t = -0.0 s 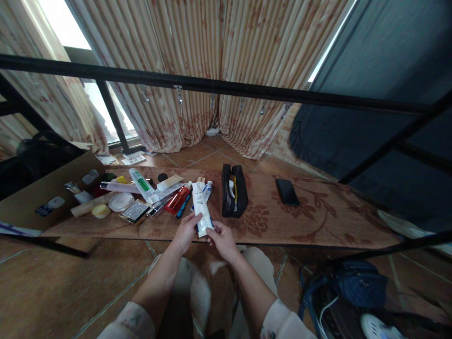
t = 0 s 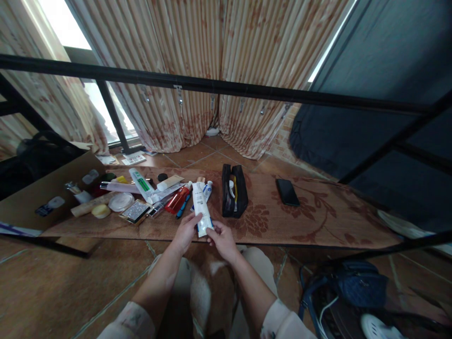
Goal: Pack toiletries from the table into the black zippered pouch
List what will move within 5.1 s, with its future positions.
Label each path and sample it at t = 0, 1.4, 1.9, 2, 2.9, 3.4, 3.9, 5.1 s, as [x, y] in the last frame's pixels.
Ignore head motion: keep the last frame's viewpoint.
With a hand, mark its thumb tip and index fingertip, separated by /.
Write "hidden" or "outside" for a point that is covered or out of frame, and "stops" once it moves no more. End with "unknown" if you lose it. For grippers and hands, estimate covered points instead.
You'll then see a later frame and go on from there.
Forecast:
white tube with blue band: [201, 209] [199, 214] [204, 212] [205, 214] [204, 219] [207, 219] [205, 224] [203, 215]
left hand: [204, 215]/[205, 216] [195, 209]/[203, 210] [208, 217]/[208, 217] [207, 217]/[206, 219] [206, 213]/[204, 213] stops
right hand: [206, 229]/[206, 226] [205, 228]/[202, 229] [202, 233]/[202, 231] [203, 234]/[203, 232] [203, 230]/[202, 233] [203, 228]/[201, 232] [201, 231]/[200, 234] [203, 228]/[202, 229]

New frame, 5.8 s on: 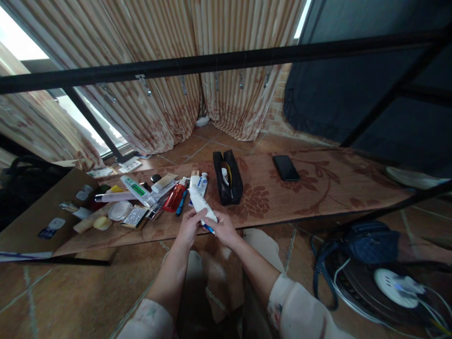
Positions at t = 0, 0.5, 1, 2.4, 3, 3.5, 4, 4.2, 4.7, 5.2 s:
white tube with blue band: [202, 206] [190, 202] [191, 199] [192, 202] [190, 203] [197, 203] [207, 202] [208, 202] [201, 205] [196, 204]
left hand: [207, 211]/[207, 212] [196, 204]/[196, 204] [205, 209]/[205, 207] [203, 211]/[202, 209] [205, 214]/[203, 211] [206, 217]/[209, 208] [202, 208]/[212, 216] [204, 209]/[209, 214] [206, 216]/[207, 217] [201, 210]/[204, 216]
right hand: [203, 220]/[205, 221] [202, 219]/[202, 217] [205, 216]/[210, 206] [201, 223]/[205, 211] [205, 220]/[205, 212] [207, 217]/[208, 213] [206, 218]/[211, 220] [207, 216]/[212, 220] [208, 216]/[208, 220] [205, 222]/[205, 216]

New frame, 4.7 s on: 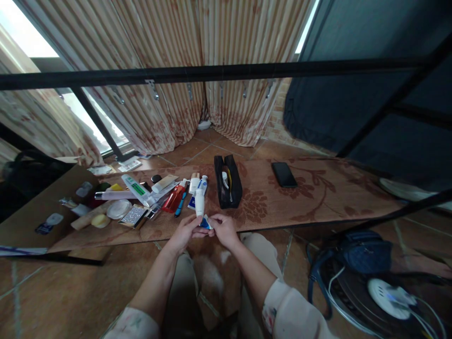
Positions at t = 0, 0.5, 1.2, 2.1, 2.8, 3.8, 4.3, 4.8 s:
white tube with blue band: [201, 206] [196, 205] [188, 204] [192, 205] [190, 205] [194, 209] [193, 210] [199, 205]
left hand: [205, 218]/[205, 219] [201, 212]/[203, 218] [201, 211]/[202, 216] [204, 213]/[203, 216] [204, 214]/[202, 215] [199, 210]/[201, 212] [192, 206]/[198, 211] [205, 216]/[206, 213]
right hand: [207, 218]/[207, 222] [203, 223]/[204, 218] [203, 224]/[206, 214] [210, 212]/[208, 215] [208, 214]/[207, 218] [202, 225]/[204, 219] stops

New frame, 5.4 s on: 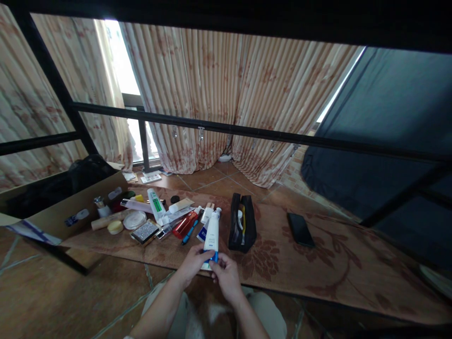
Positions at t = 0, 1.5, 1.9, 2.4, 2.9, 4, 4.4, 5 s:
white tube with blue band: [211, 237] [208, 233] stops
left hand: [216, 251]/[216, 253] [202, 236]/[214, 244] [203, 237]/[214, 240] [202, 235]/[210, 239] [207, 240]/[211, 240] [210, 240]/[211, 241] stops
right hand: [209, 260]/[210, 261] [212, 254]/[209, 252] [211, 255]/[208, 252] [207, 257]/[207, 262] [214, 256]/[211, 265] stops

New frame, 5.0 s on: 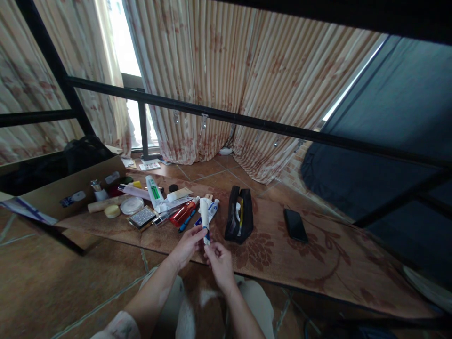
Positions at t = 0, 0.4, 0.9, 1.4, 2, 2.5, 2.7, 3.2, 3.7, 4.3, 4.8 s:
white tube with blue band: [205, 219] [205, 219] [205, 218] [206, 218] [206, 218] [206, 219] [207, 218] [206, 220] [211, 223] [212, 228] [215, 233]
right hand: [207, 247]/[206, 251] [206, 247]/[206, 250] [206, 247]/[206, 248] [205, 248]/[205, 248] [205, 248]/[205, 250] [206, 247]/[205, 250] [208, 246]/[206, 252] [217, 241]/[212, 251] stops

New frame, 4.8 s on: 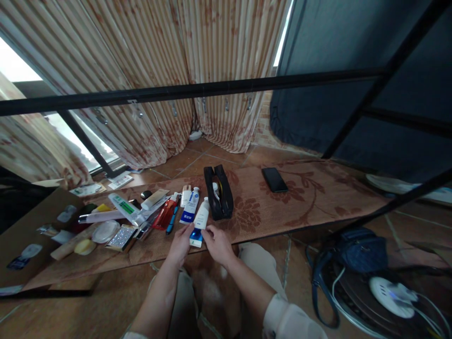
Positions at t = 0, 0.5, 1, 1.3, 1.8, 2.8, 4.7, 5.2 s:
white tube with blue band: [201, 221] [201, 220] [200, 221] [200, 221] [192, 218] [214, 184] [220, 189] [220, 189]
left hand: [196, 224]/[198, 224] [200, 228]/[202, 226] [202, 229]/[203, 226] [202, 230]/[203, 226] [194, 225]/[193, 224] [217, 185]/[215, 186] [222, 218]/[209, 193] [223, 215]/[210, 189]
right hand: [203, 231]/[202, 236] [207, 229]/[204, 232] [207, 228]/[204, 231] [206, 229]/[204, 231] [209, 225]/[204, 235] [212, 228]/[206, 233] [230, 205]/[225, 201] unknown

